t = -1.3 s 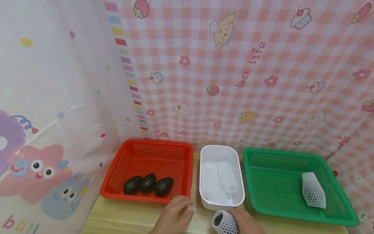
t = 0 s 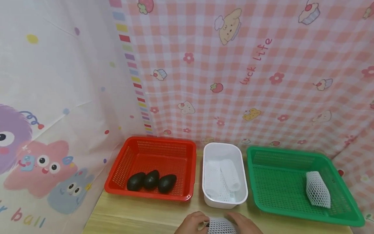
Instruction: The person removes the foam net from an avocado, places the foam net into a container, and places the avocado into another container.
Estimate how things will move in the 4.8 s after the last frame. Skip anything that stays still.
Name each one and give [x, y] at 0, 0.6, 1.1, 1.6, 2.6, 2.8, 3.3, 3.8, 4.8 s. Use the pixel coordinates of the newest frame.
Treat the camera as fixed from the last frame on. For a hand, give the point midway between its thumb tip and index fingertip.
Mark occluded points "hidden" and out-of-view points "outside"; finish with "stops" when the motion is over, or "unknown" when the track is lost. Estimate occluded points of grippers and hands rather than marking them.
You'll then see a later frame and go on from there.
dark green avocado: [219, 228] [218, 229] [214, 228] [215, 227] [205, 222] [203, 221] [195, 213] [186, 198] [178, 181]
white foam net: [221, 227] [223, 228] [222, 227] [222, 225] [231, 224] [232, 224] [235, 224] [239, 213] [237, 176]
left hand: [208, 220] [209, 223] [214, 225] [217, 225] [209, 218] [206, 217] [198, 209] [188, 193] [179, 176]
right hand: [221, 222] [226, 225] [225, 224] [225, 223] [235, 221] [236, 221] [241, 221] [244, 210] [240, 175]

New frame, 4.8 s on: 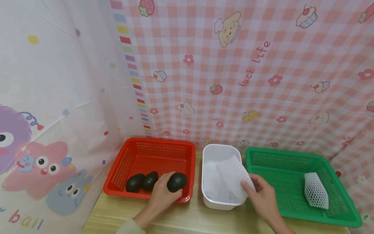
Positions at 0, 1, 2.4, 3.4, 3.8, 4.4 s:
white foam net: [236, 177] [230, 167] [223, 171] stops
white foam net: [316, 191] [316, 191] [316, 191] [316, 191] [316, 191] [312, 183]
right hand: [239, 176] [232, 168] [230, 168] [265, 166] [286, 167] [302, 175]

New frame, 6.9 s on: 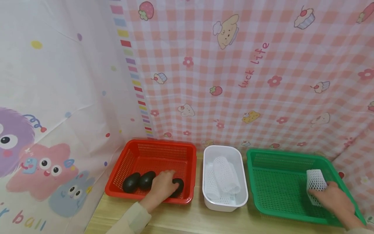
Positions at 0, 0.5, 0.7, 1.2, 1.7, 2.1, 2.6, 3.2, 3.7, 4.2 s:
dark green avocado: [317, 190] [314, 188] [312, 189] [306, 188] [298, 189] [289, 193] [274, 200] [255, 213] [240, 225] [226, 228]
white foam net: [316, 186] [313, 185] [311, 185] [305, 184] [296, 184] [287, 188] [271, 195] [250, 209] [235, 221] [222, 226]
left hand: [177, 176] [173, 171] [171, 171] [170, 172] [172, 173] [176, 175] [184, 182] [191, 191] [199, 203] [203, 211]
right hand: [313, 186] [309, 185] [306, 185] [300, 181] [290, 183] [281, 186] [266, 193] [246, 208] [232, 218] [222, 222]

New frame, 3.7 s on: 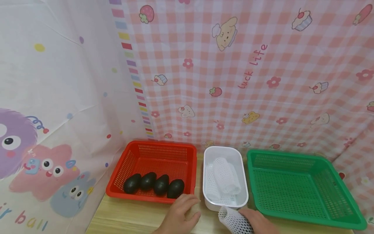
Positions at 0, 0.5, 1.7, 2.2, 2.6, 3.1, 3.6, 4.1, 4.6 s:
dark green avocado: [241, 226] [226, 228] [225, 229] [225, 228] [223, 229] [220, 229] [216, 229] [217, 230] [212, 230]
white foam net: [236, 222] [222, 226] stops
left hand: [199, 203] [204, 212] [206, 222] [210, 220] [212, 222] [213, 224] stops
right hand: [233, 218] [222, 223] unknown

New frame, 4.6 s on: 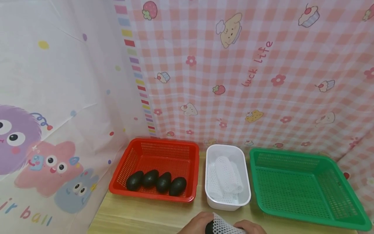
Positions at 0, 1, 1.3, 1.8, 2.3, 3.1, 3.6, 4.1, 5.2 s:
dark green avocado: [214, 228] [203, 223] [202, 221] [197, 212] [189, 196] [182, 176] [180, 169] [182, 167] [185, 167]
white foam net: [226, 226] [233, 224] [234, 223] [238, 220] [246, 205] [249, 181] [247, 172] [244, 166] [237, 160]
left hand: [216, 225] [207, 219] [206, 217] [201, 208] [192, 192] [185, 172] [183, 166] [184, 164] [187, 166]
right hand: [230, 228] [239, 225] [240, 223] [245, 219] [249, 206] [250, 183] [248, 176] [245, 171] [239, 162]

